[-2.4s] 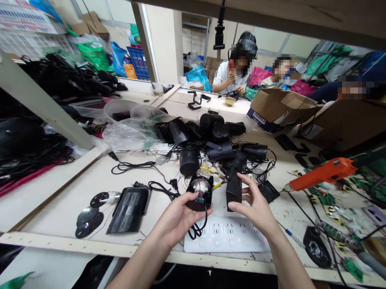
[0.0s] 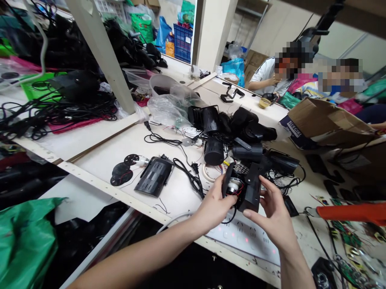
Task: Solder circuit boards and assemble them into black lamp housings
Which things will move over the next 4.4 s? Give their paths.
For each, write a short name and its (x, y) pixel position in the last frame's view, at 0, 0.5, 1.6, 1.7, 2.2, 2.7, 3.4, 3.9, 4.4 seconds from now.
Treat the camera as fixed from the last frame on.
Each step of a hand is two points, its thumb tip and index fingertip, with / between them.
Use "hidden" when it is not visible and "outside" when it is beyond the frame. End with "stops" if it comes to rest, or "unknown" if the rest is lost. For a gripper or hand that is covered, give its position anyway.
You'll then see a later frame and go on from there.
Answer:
black lamp housing cover half: (251, 189) (250, 188) (242, 189) (240, 188) (239, 189) (240, 183) (237, 190) stops
left hand: (235, 196)/(231, 174) (236, 198)/(233, 175) (227, 178)/(240, 183) (227, 178)/(240, 184) (227, 178)/(239, 184) (234, 186)/(234, 186) (229, 178)/(234, 178) (224, 176)/(232, 179) (223, 176)/(234, 182)
right hand: (244, 206)/(258, 177) (242, 207)/(256, 177) (232, 210)/(246, 175) (231, 212)/(246, 175) (237, 196)/(242, 171) (241, 192)/(250, 166) (226, 214)/(248, 176) (230, 210)/(252, 178) (231, 207)/(251, 177)

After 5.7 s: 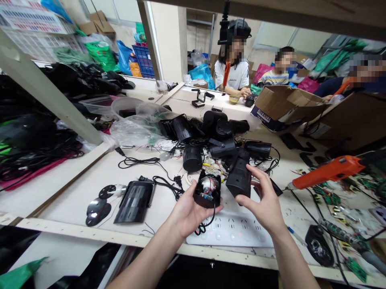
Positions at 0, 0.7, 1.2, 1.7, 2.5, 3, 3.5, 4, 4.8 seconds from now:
black lamp housing cover half: (239, 177) (241, 179) (218, 186) (218, 186) (218, 186) (216, 188) stops
left hand: (197, 181)/(215, 185) (198, 180)/(214, 184) (201, 182)/(216, 184) (201, 181)/(217, 184) (202, 182)/(218, 184) (202, 183)/(217, 184) (203, 183)/(217, 184) (203, 179)/(218, 182) (206, 179)/(217, 184)
right hand: (235, 192)/(246, 167) (237, 190)/(248, 166) (214, 206)/(222, 172) (213, 208)/(223, 172) (212, 210)/(221, 171) (211, 213)/(219, 173) (210, 215)/(218, 174) (209, 212)/(216, 174) (213, 203)/(215, 172)

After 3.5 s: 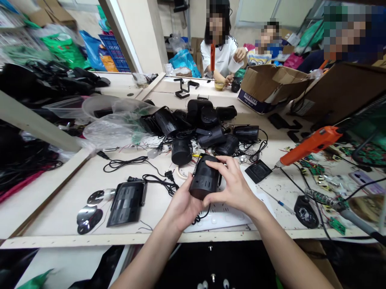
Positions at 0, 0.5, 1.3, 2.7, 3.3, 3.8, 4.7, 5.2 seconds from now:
black lamp housing body with wiring and cord: (197, 177) (197, 177) (195, 177) (204, 184) (200, 176) (200, 177) (200, 178) (200, 183)
black lamp housing cover half: (205, 177) (204, 177) (203, 177) (215, 186) (209, 177) (210, 178) (209, 179) (207, 180)
left hand: (193, 174)/(207, 173) (192, 171)/(208, 171) (194, 170)/(206, 173) (222, 198)/(205, 175) (194, 172)/(206, 168) (194, 173)/(207, 170) (195, 170)/(208, 169) (217, 201)/(202, 167)
right hand: (201, 204)/(206, 163) (200, 201)/(204, 163) (203, 192)/(203, 162) (220, 174)/(217, 155) (207, 199)/(210, 163) (209, 198)/(210, 163) (205, 203)/(205, 170) (211, 199)/(223, 153)

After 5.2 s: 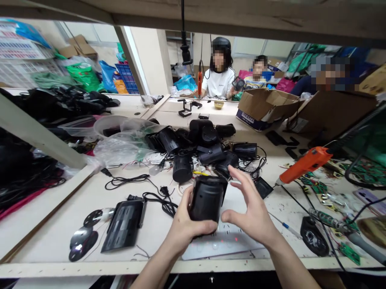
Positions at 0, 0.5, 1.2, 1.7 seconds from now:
black lamp housing body with wiring and cord: (201, 202) (207, 207) (194, 179) (153, 159)
black lamp housing cover half: (207, 199) (214, 204) (197, 174) (149, 152)
left hand: (218, 222)/(203, 185) (221, 224)/(211, 189) (196, 178)/(197, 175) (137, 156)/(146, 142)
right hand: (211, 220)/(222, 171) (209, 201)/(216, 182) (227, 204)/(226, 212) unknown

